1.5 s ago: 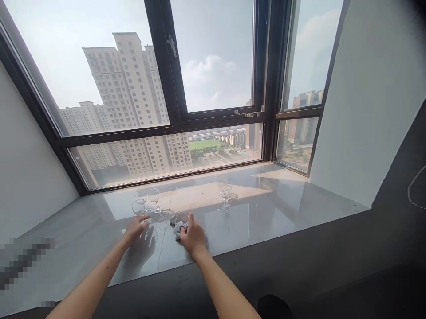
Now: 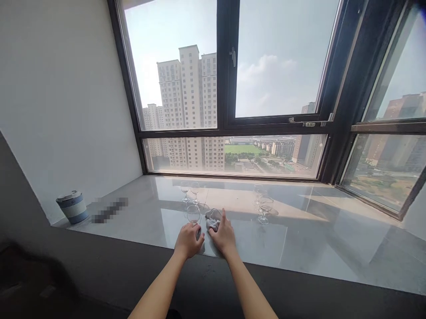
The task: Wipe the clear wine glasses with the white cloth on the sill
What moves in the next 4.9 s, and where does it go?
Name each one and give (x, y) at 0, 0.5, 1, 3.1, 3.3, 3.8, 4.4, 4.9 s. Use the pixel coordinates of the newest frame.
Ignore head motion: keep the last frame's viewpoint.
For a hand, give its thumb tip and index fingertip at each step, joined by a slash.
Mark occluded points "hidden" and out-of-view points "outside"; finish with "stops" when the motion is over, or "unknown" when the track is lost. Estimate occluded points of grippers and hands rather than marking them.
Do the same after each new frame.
white cloth: (213, 222) (212, 223) (213, 222) hidden hidden hidden hidden (191, 203)
clear wine glass: (194, 215) (193, 216) (194, 216) (189, 224) (190, 224) (189, 224) (189, 225) (193, 215)
left hand: (203, 234)/(201, 231) (202, 235)/(201, 232) (205, 238)/(203, 230) (204, 238)/(203, 229) (203, 239)/(203, 230) (203, 238)/(204, 229) (205, 238)/(205, 223) (204, 238)/(204, 227)
right hand: (213, 228)/(223, 209) (214, 228)/(221, 212) (219, 227)/(222, 212) (175, 209)/(186, 202) (176, 207)/(186, 199) (178, 207)/(186, 201) (177, 210)/(185, 200) (188, 192)/(196, 183)

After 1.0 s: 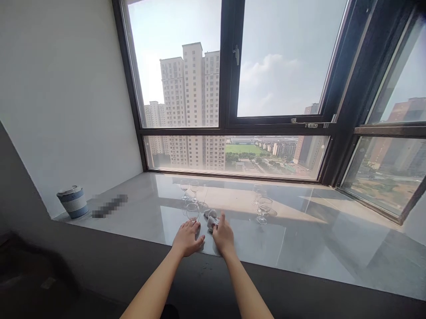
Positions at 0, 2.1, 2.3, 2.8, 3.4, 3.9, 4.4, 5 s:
white cloth: (212, 221) hidden hidden hidden hidden (190, 201) (199, 220) (198, 235)
clear wine glass: (192, 214) (188, 222) (189, 222) (188, 222) (188, 223) (192, 213) (172, 219) (171, 224)
left hand: (203, 237)/(201, 228) (202, 236)/(201, 227) (201, 237)/(201, 228) (201, 237)/(202, 227) (202, 236)/(204, 222) (202, 236)/(203, 225) (191, 230)/(189, 210) (192, 228)/(189, 210)
right hand: (217, 226)/(220, 211) (174, 206)/(185, 200) (175, 204)/(185, 197) (177, 205)/(185, 199) (176, 208)/(184, 198) (187, 190)/(195, 181) (202, 207)/(206, 204) (193, 214)/(200, 200)

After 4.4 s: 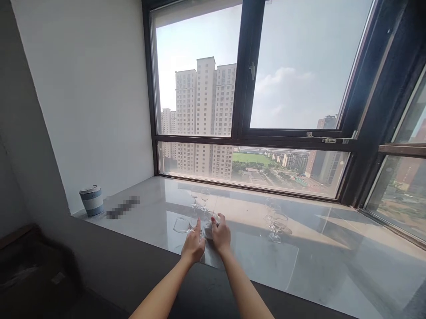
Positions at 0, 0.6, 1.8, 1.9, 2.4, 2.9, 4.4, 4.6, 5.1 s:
white cloth: (210, 229) (209, 245) (217, 237) (215, 238) (216, 236) (216, 236) (231, 237) stops
clear wine glass: (184, 226) (182, 231) (250, 218) (250, 216) (259, 212) (257, 209) stops
left hand: (202, 239)/(200, 218) (202, 237)/(200, 218) (212, 243)/(211, 229) (212, 243)/(211, 229) (211, 242)/(209, 228) (210, 242)/(210, 228) (204, 241)/(209, 230) (205, 239)/(206, 230) (210, 212)/(208, 208)
right hand: (215, 216)/(217, 214) (205, 223)/(213, 209) (239, 207)/(244, 195) (241, 207)/(244, 195) (253, 201)/(249, 191) (249, 197)/(247, 188) (237, 245)/(229, 228) (242, 244)/(236, 231) (241, 243)/(236, 229)

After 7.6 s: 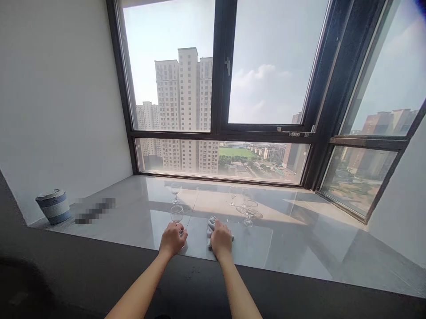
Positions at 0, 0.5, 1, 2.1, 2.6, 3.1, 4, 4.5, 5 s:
left hand: (184, 230)/(183, 233) (184, 229)/(183, 233) (184, 229)/(183, 233) (183, 229)/(183, 233) (183, 229)/(182, 233) (184, 229)/(183, 233) (184, 229)/(183, 233) (185, 231)/(184, 233) (190, 238)/(191, 231)

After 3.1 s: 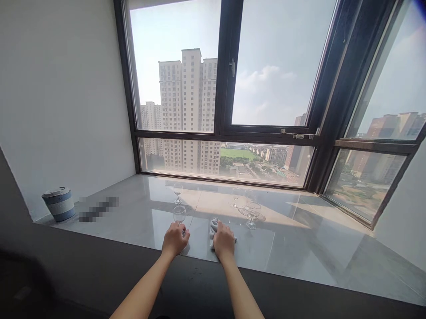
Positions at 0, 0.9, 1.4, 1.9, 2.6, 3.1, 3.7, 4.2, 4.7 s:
white cloth: (214, 229) (214, 229) (214, 230) (214, 230) (215, 230) (214, 230) (211, 226) (206, 220) (188, 211)
clear wine glass: (179, 216) (179, 216) (180, 216) (186, 217) (189, 219) (189, 220) stops
left hand: (186, 230)/(185, 234) (186, 229)/(185, 234) (187, 231)/(186, 233) (192, 238)/(193, 232) (196, 243)/(196, 231) (193, 243)/(193, 236) (193, 243)/(193, 237) (194, 244)/(193, 238) (193, 245)/(196, 236)
right hand: (220, 232)/(218, 222) (220, 232)/(218, 223) (220, 232)/(217, 222) (220, 232)/(218, 223) (220, 232)/(219, 223) (212, 233)/(218, 221) (217, 232)/(219, 219) (216, 220)/(216, 206) (189, 216)/(186, 198)

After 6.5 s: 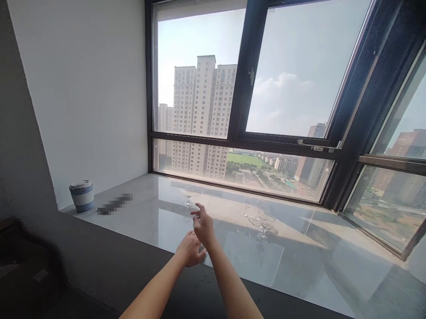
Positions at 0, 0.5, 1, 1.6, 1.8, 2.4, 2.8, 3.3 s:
white cloth: (197, 219) (203, 220) (212, 230) (200, 242) (198, 241) (211, 226) (208, 220) (207, 230)
clear wine glass: (198, 229) (202, 227) (191, 220) (179, 220) (176, 229) (178, 227) (181, 228) (181, 225)
left hand: (206, 250)/(210, 238) (204, 251)/(210, 238) (198, 240)/(203, 226) (194, 230)/(192, 215) (195, 230)/(195, 217) (204, 239)/(198, 223) (204, 243)/(208, 227) (198, 246)/(206, 227)
right hand: (196, 220)/(195, 204) (211, 209)/(216, 198) (225, 214)/(231, 205) (209, 229)/(216, 220) (205, 228)/(211, 219) (200, 222)/(212, 209) (189, 227)/(201, 208) (186, 235)/(188, 211)

